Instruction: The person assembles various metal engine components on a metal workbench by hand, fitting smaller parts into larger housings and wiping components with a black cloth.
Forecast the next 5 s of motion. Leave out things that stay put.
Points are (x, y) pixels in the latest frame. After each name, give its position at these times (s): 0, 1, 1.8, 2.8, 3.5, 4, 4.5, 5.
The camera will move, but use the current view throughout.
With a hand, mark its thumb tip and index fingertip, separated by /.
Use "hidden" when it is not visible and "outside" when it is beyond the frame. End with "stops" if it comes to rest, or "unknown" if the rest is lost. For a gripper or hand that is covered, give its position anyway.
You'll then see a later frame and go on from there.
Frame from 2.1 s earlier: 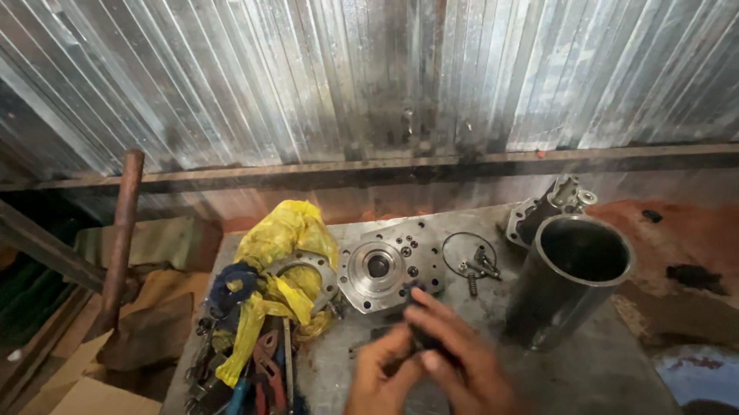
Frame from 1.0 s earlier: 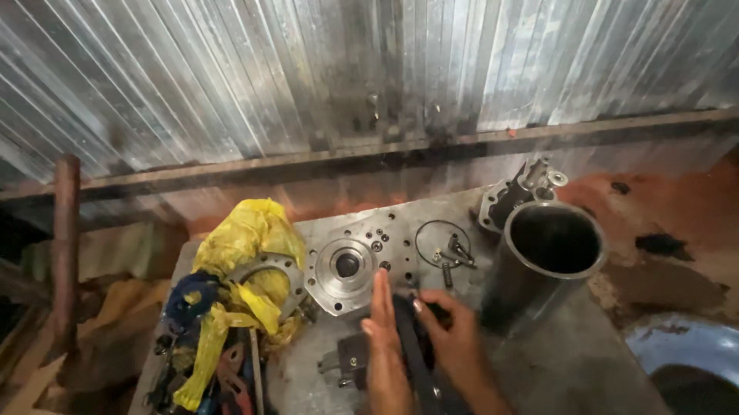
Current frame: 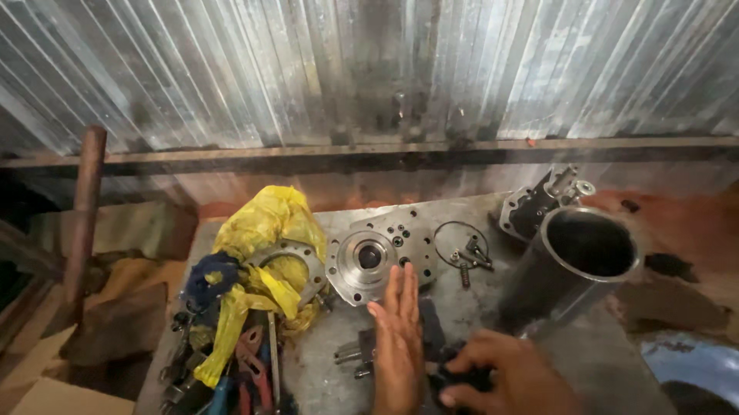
black cloth: (456, 375) (441, 334) (438, 335) (430, 381) (428, 377) (441, 320) (424, 337) (422, 337)
dark metal plate with valve block: (424, 344) (419, 346) (404, 343) (404, 345) (401, 350) (406, 342) (399, 339) (396, 342)
left hand: (370, 305)/(397, 266) (445, 362)/(396, 296) (403, 320)/(410, 297) (365, 302)/(406, 281) (373, 302)/(410, 285) (381, 305)/(411, 287) (375, 309)/(407, 286) (361, 312)/(397, 283)
right hand: (447, 388)/(454, 362) (441, 331)/(438, 326) (424, 335)/(435, 333) (420, 376)/(432, 379) (420, 401)/(431, 389) (436, 329)/(439, 328) (412, 348)/(421, 348) (416, 346)/(420, 348)

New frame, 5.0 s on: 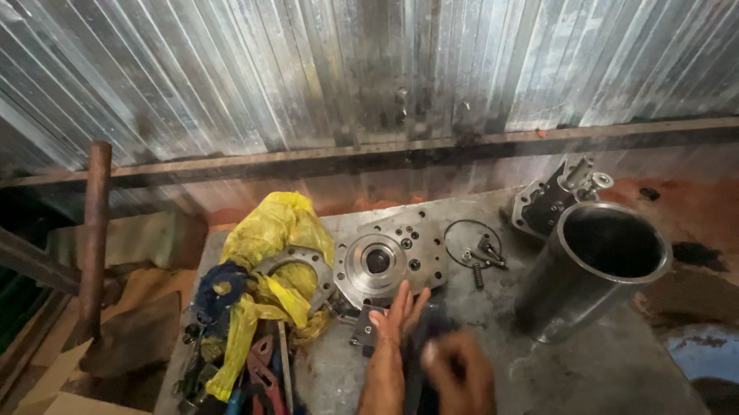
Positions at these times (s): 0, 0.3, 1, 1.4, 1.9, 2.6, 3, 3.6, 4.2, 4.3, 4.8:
black cloth: (436, 337) (444, 341) (427, 392) outside outside (451, 369) (444, 375) (455, 370) (453, 374) (450, 378) (458, 378)
dark metal plate with valve block: (409, 344) (420, 339) (428, 346) (414, 354) (423, 355) (416, 340) (408, 336) (417, 335) (415, 340) (414, 339) (423, 342)
left hand: (371, 314)/(408, 282) (379, 313)/(412, 284) (365, 309)/(411, 276) (361, 314)/(404, 282) (372, 310)/(421, 286) (370, 306)/(415, 286) (371, 305)/(414, 289) (379, 304)/(421, 288) (382, 307)/(422, 290) (383, 305)/(423, 289) (392, 306)/(437, 295)
right hand: (431, 346)/(436, 348) (455, 324)/(458, 329) (415, 390)/(418, 385) outside outside/(426, 407) (444, 356)/(447, 345) (439, 372)/(437, 353) (445, 358)/(448, 345) (444, 359)/(447, 350) (444, 356)/(446, 352) (448, 348)/(445, 347)

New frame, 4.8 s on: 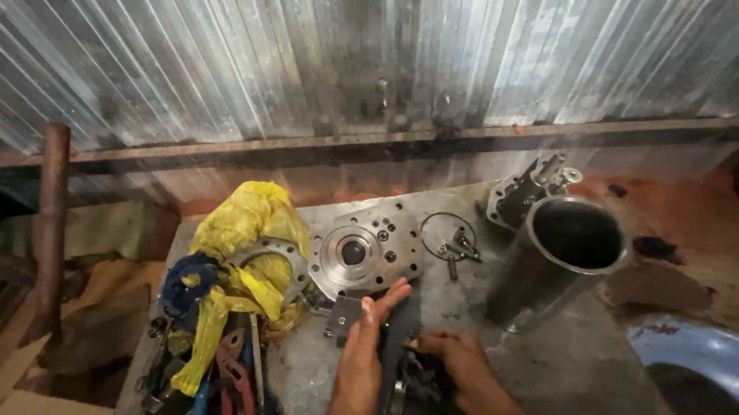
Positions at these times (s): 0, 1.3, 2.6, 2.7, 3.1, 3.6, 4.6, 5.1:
right hand: (417, 346)/(415, 345) (436, 348)/(429, 363) (410, 363)/(414, 350) (413, 359)/(414, 348) (414, 370)/(412, 352) (413, 367)/(410, 348) (414, 359)/(418, 347) (411, 367)/(410, 348)

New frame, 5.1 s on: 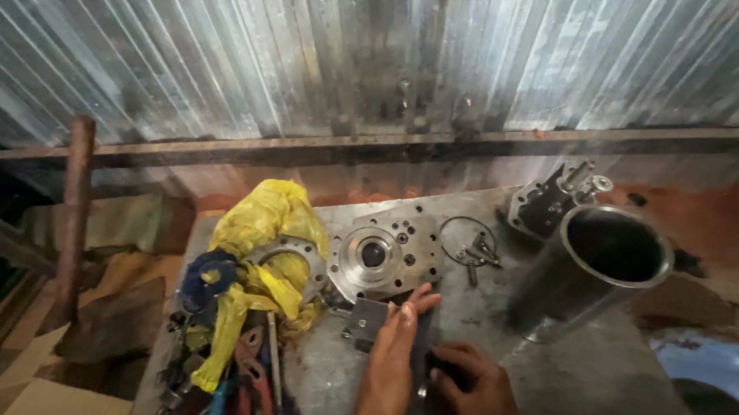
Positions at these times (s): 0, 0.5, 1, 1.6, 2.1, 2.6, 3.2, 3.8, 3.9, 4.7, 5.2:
black cloth: (448, 378) (444, 369) (485, 357) hidden hidden hidden hidden hidden hidden hidden hidden
right hand: (439, 369)/(439, 349) (440, 352)/(441, 338) (482, 389)/(479, 339) (451, 385)/(440, 356) (455, 366)/(432, 352) (448, 393)/(432, 355) (449, 384)/(445, 357) (451, 364)/(433, 357) (452, 362)/(433, 358) (451, 376)/(432, 355) (455, 383)/(428, 351)

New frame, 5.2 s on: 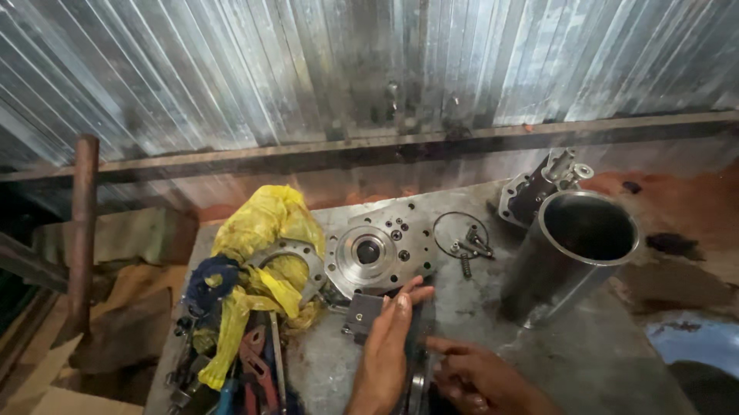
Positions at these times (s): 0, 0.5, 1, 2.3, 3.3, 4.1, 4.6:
dark metal plate with valve block: (413, 334) (412, 337) (410, 337) (398, 306) stops
metal housing with lever and flange: (540, 188) (540, 188) (540, 188) (540, 188) (550, 191) (544, 199) (535, 211)
long-nose pliers: hidden hidden hidden hidden hidden (447, 172) (385, 175)
left hand: (400, 298)/(426, 289) (397, 300)/(430, 296) (397, 298)/(428, 295) (483, 216)/(476, 197) (491, 205)/(495, 204) (401, 189)/(408, 179) (376, 239)/(382, 230)
right hand: (444, 373)/(419, 345) (442, 373)/(425, 346) (442, 377)/(428, 349) (564, 167)/(596, 152) (571, 171)/(579, 172) (566, 193)/(567, 181) (531, 369)/(516, 357)

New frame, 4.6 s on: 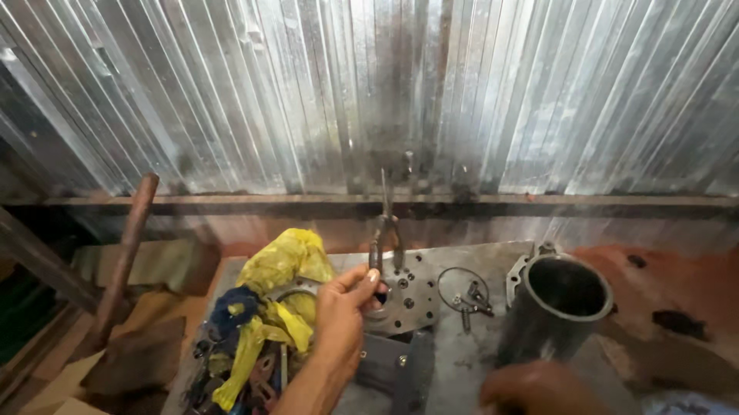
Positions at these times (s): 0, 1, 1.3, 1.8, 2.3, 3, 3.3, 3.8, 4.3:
long-nose pliers: (387, 225) (469, 405) (463, 405) (447, 397) (442, 391) (459, 399) (475, 398) (488, 379) (476, 400)
small metal valve pin: hidden hidden hidden hidden hidden (419, 381) (437, 381) (444, 348) hidden
left hand: (375, 276)/(381, 270) (403, 328)/(400, 326) (404, 334)/(401, 331) (428, 379)/(426, 377) (428, 404)/(449, 399) (463, 402)/(473, 384) (473, 405)/(497, 386) (454, 364)/(463, 360) (460, 311)/(457, 324)
right hand: (502, 403)/(490, 394) outside outside outside/(465, 408) (439, 402)/(447, 392) (454, 372)/(466, 388) (471, 371)/(488, 401) (485, 347)/(495, 382) outside/(480, 411)

